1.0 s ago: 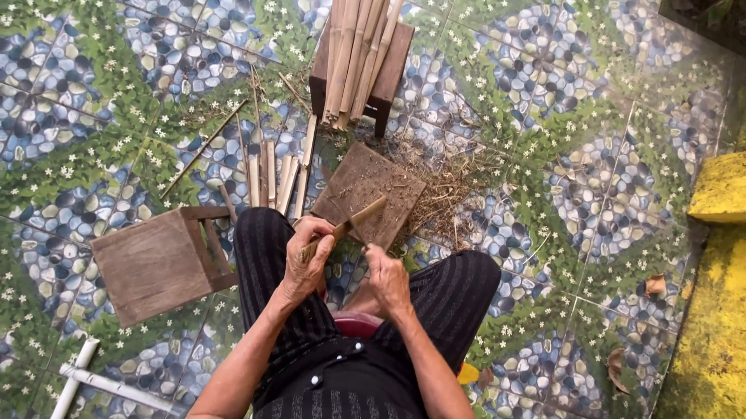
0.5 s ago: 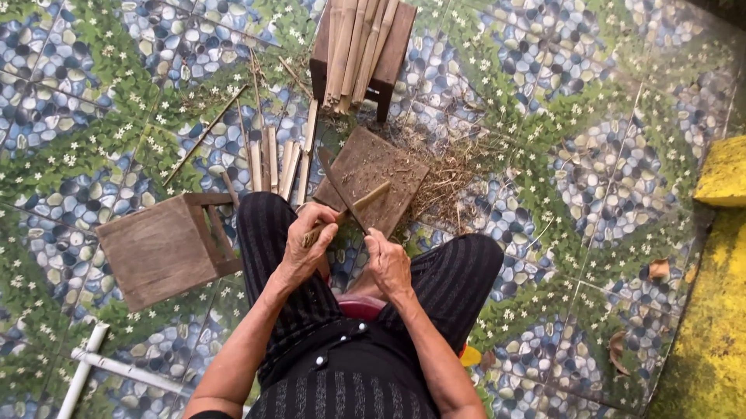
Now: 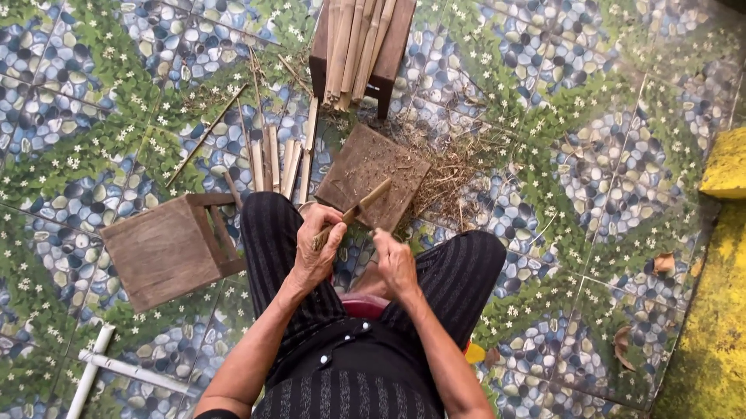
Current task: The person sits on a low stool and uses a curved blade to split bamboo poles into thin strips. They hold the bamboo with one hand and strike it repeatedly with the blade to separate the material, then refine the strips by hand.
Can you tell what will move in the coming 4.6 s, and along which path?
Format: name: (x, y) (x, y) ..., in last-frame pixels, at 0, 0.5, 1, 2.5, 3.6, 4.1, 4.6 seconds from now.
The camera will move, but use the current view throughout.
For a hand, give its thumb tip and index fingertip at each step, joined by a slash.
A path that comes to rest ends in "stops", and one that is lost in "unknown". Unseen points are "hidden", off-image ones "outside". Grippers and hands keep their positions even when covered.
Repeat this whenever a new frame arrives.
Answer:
short bamboo strip: (352, 213) (357, 212) (358, 214) (340, 209) stops
dark curved knife: (360, 221) (352, 205) (368, 206) (345, 210) (369, 196) (356, 205) (344, 202)
left hand: (343, 223)/(340, 223) (351, 228)/(348, 228) (352, 231)/(349, 231) (316, 214)/(317, 213) (327, 223)/(334, 229) (315, 211)/(323, 225) (314, 209)/(325, 225)
right hand: (377, 239)/(371, 233) (376, 243)/(373, 234) (384, 236)/(381, 231) (369, 242)/(363, 237) (382, 222)/(378, 224) (370, 225)/(363, 228) (364, 231)/(359, 233)

